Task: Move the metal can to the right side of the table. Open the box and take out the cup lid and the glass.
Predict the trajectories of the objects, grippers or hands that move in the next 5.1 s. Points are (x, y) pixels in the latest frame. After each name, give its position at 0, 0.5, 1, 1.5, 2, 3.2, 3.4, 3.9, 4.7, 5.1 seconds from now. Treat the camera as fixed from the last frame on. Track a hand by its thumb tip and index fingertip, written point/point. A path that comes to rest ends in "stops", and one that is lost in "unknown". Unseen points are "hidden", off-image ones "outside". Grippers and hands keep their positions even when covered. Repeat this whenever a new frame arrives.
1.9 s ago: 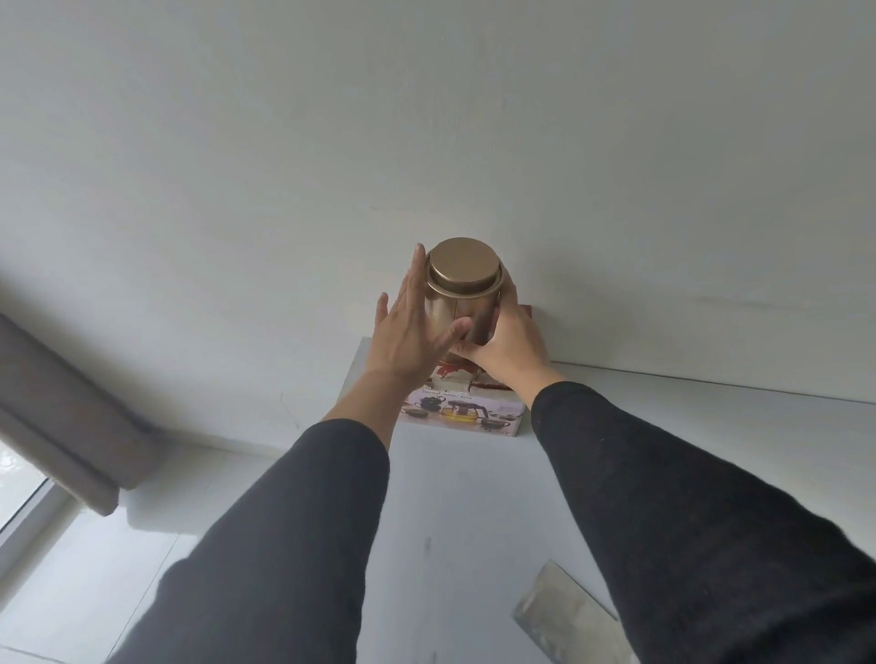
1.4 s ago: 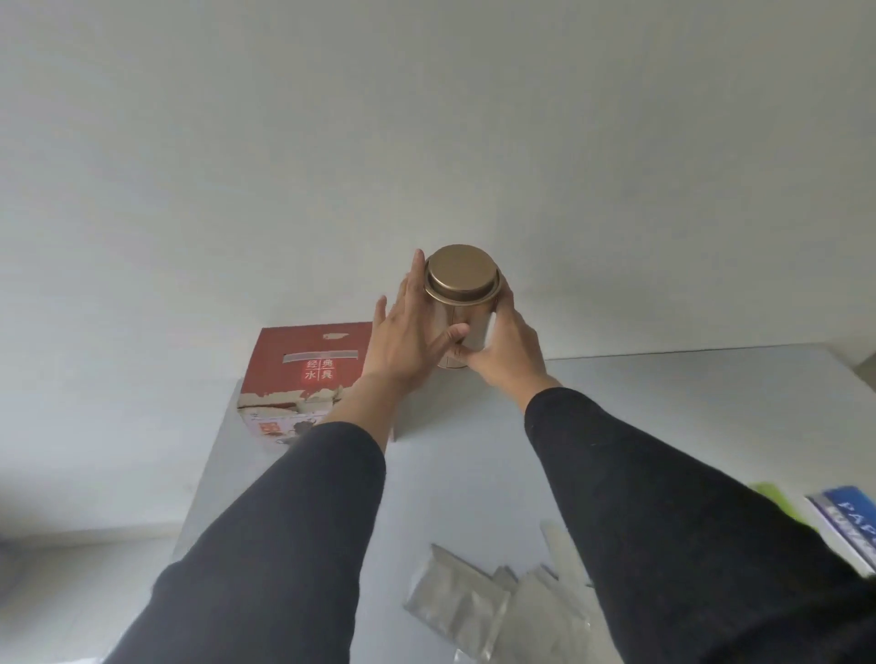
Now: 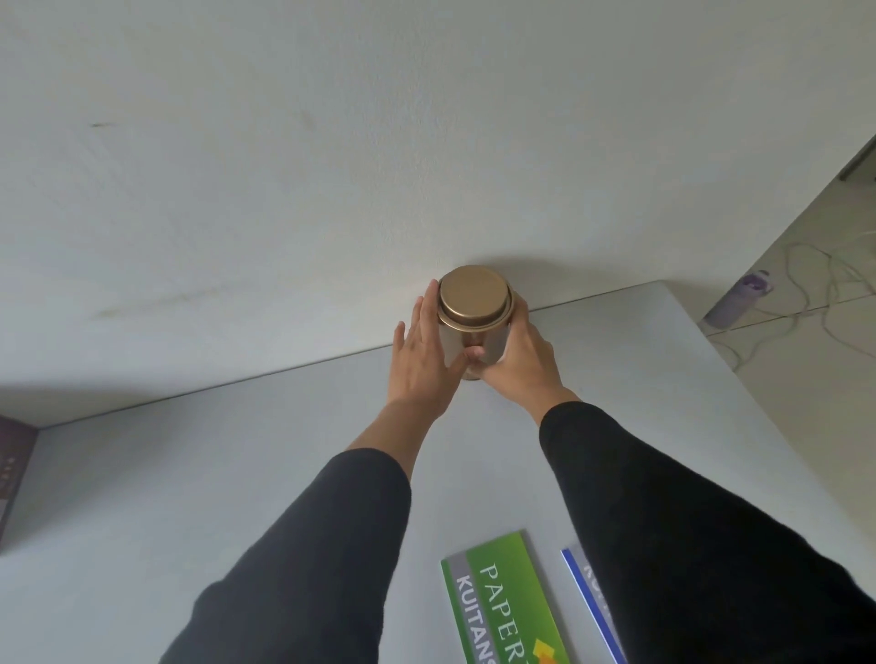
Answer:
red cardboard box: (14, 472) (14, 472) (14, 472) (14, 472) outside outside outside outside outside outside
left hand: (481, 342)/(429, 279) (466, 352)/(410, 291) (254, 402)/(167, 304) outside outside outside outside outside outside outside
right hand: (465, 359)/(504, 291) (458, 379)/(530, 302) (301, 410)/(412, 290) outside outside outside outside outside outside outside

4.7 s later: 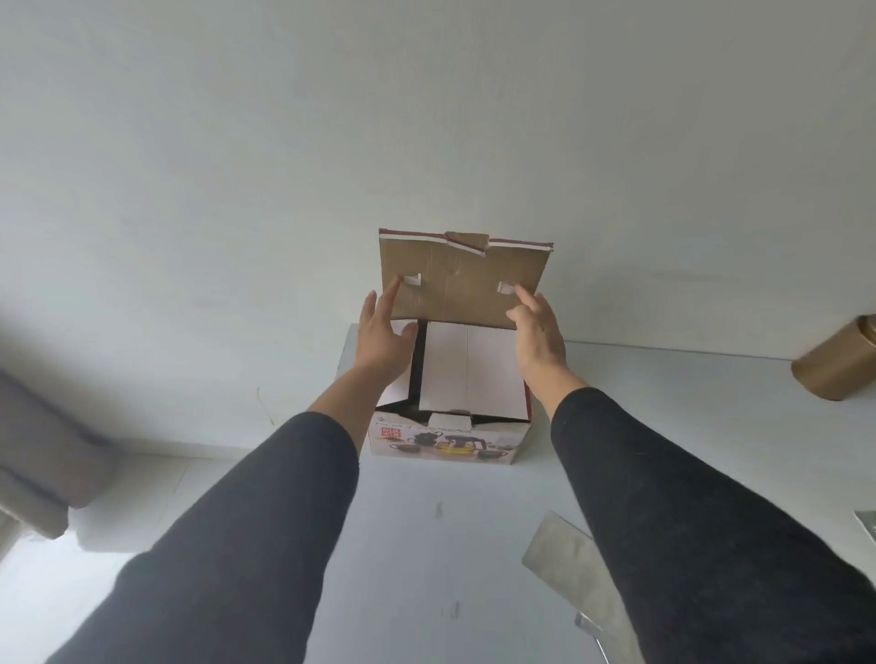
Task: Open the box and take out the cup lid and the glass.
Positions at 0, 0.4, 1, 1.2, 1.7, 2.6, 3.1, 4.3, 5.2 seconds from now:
red cardboard box: (454, 383) (445, 386) (445, 391) (448, 392) (437, 388) stops
round wooden lid: hidden hidden hidden (487, 387) (490, 382) (490, 380) (487, 378) (725, 356) (720, 370)
round wooden lid: hidden hidden (429, 406) (429, 406) (429, 406) (434, 414) (431, 412) (609, 339) (644, 366)
left hand: (411, 320)/(395, 276) (414, 329)/(395, 283) (374, 379)/(385, 363) (388, 391)/(393, 372) (426, 394)/(443, 363) (431, 416)/(442, 398) (430, 416)/(437, 398) (598, 320)/(589, 311) (639, 353)/(625, 343)
right hand: (509, 307)/(511, 283) (475, 344)/(479, 323) (459, 361)/(465, 363) (545, 357)/(555, 342) (490, 384)/(518, 341) (470, 399)/(486, 338) (467, 410)/(487, 339) (694, 383)/(746, 313) (710, 386)/(725, 343)

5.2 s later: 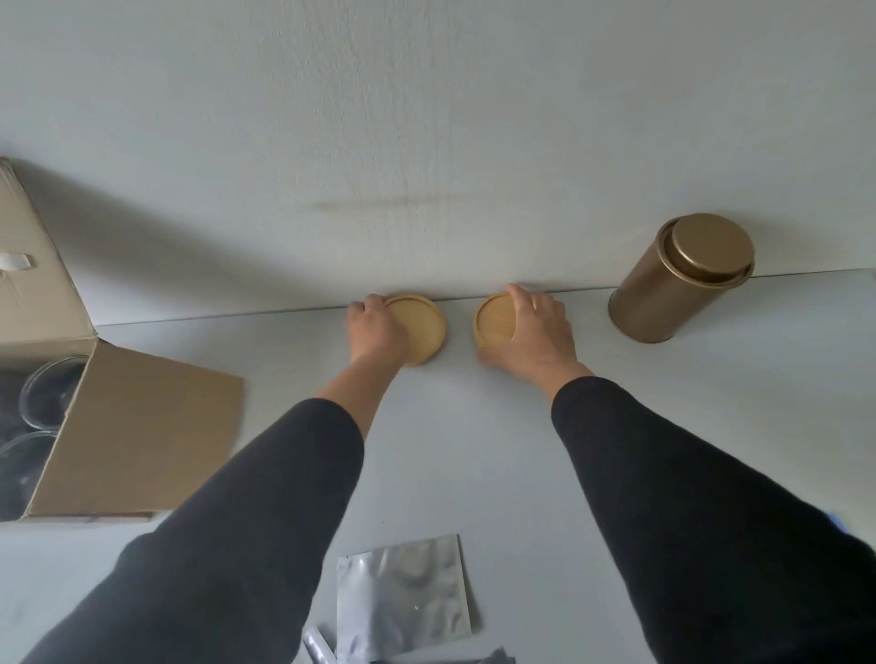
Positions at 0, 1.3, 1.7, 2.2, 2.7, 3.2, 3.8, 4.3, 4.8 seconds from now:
glass cup with black handle: (20, 472) (20, 472) (20, 472) (3, 461) outside (149, 433) (502, 414) (512, 406) (525, 409)
left hand: (380, 319)/(377, 301) (266, 289)/(208, 263) outside outside outside (8, 428)/outside (371, 461)/(343, 414) (378, 456)/(346, 412) (282, 407)/(259, 352)
right hand: (477, 352)/(512, 283) (357, 311)/(399, 246) outside/(28, 346) outside/(31, 416) outside (65, 471)/(157, 401) (453, 443)/(517, 390) (476, 431)/(534, 373) (379, 406)/(440, 328)

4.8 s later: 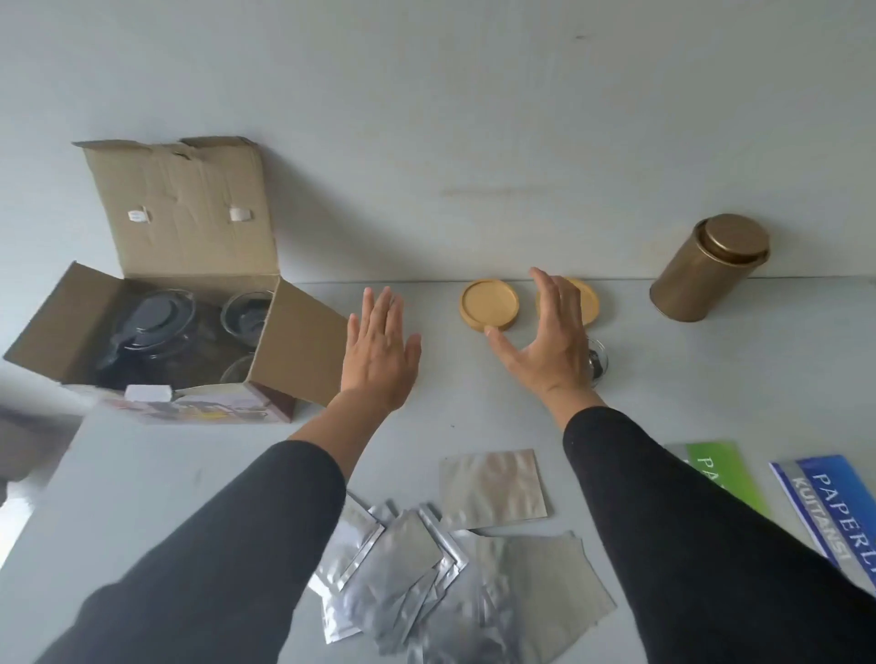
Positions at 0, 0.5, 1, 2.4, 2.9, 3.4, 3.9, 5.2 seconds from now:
glass cup with black handle: (248, 316) (248, 316) (240, 313) (491, 358) stops
glass cup with black handle: (237, 371) (237, 371) (237, 371) (237, 371) (237, 371) hidden hidden (199, 319)
left hand: (412, 328)/(393, 291) (154, 314)/(132, 275) (148, 330)/(126, 291) (430, 402)/(403, 359) (432, 400)/(406, 358) (289, 305)/(283, 259) (154, 319)/(151, 284) (136, 313)/(136, 282)
right hand: (491, 323)/(534, 275) (203, 328)/(236, 275) (207, 337)/(252, 279) (459, 375)/(509, 336) (457, 365)/(511, 325) (334, 298)/(365, 264) (217, 370)/(239, 330) (155, 345)/(188, 292)

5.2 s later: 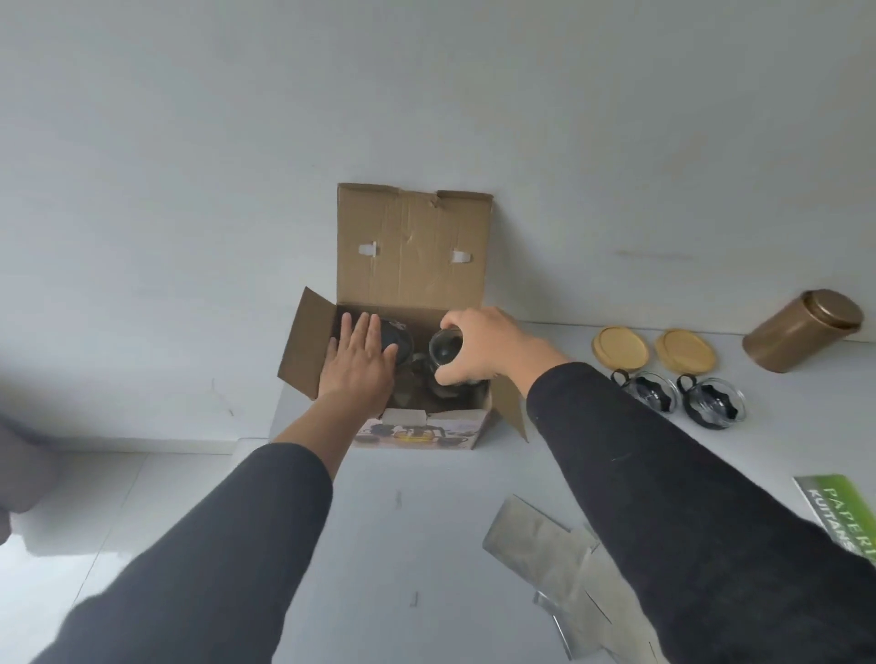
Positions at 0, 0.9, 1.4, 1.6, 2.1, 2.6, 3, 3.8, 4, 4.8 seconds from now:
glass cup with black handle: (450, 350) (757, 469) (741, 455) (742, 455) (748, 462) stops
glass cup with black handle: (446, 386) (446, 386) (446, 386) (446, 386) (446, 386) (446, 386) (448, 372) (570, 349) (648, 407) (681, 457)
left hand: (390, 341)/(373, 312) (630, 462)/(603, 433) (635, 465)/(601, 433) (637, 467)/(601, 434) (613, 388)/(597, 351) (404, 342)/(393, 310) (401, 346)/(388, 312) (494, 343)/(481, 305) (584, 393)/(576, 352) (601, 475)/(576, 434)
right hand: (437, 373)/(442, 325) (737, 489)/(781, 437) (726, 473)/(761, 432) (727, 476)/(763, 427) (683, 398)/(698, 362) (446, 385)/(459, 342) (458, 373)/(464, 345) (539, 368)/(588, 325) (614, 424)/(662, 379) (659, 477)/(680, 430)

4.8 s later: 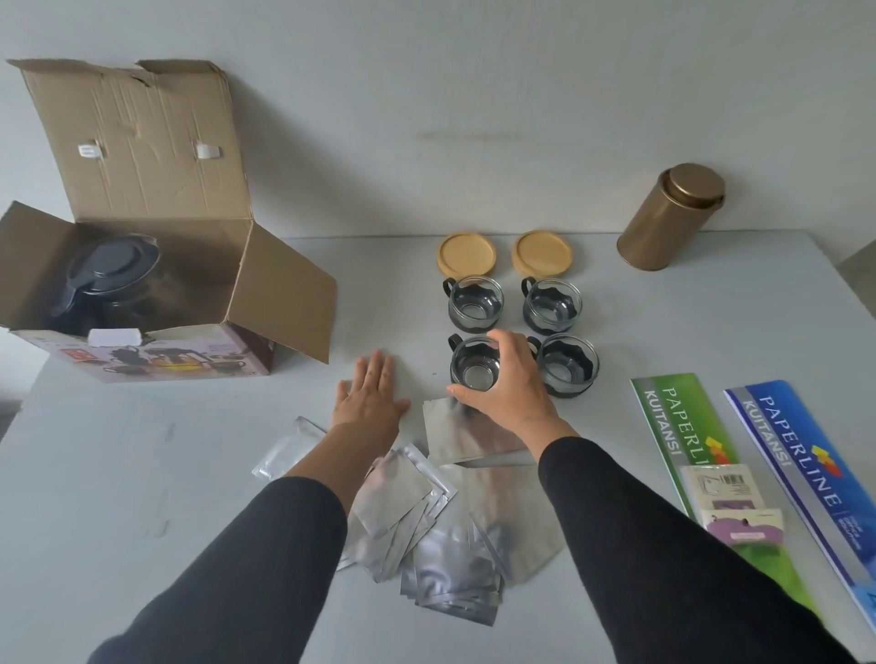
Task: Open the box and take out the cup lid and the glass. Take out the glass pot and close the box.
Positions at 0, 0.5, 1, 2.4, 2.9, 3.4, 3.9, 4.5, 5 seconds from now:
glass teapot with black lid: (114, 279) (114, 279) (114, 279) (119, 260) (97, 179) (299, 231) (374, 294) (383, 296) (361, 291)
left hand: (402, 393)/(384, 351) (393, 375)/(379, 330) (157, 286)/(144, 228) (54, 266)/(74, 260) (27, 236)/(40, 215) (220, 319)/(209, 276) (245, 328)/(229, 290) (244, 328)/(230, 293) (179, 307)/(162, 272)
right hand: (449, 388)/(484, 336) (446, 363)/(485, 302) (216, 284)/(243, 239) (76, 262)/(119, 290) (70, 165)/(111, 189) (319, 185)/(339, 242) (416, 274)/(409, 303) (424, 286)/(412, 312) (353, 297)/(371, 312)

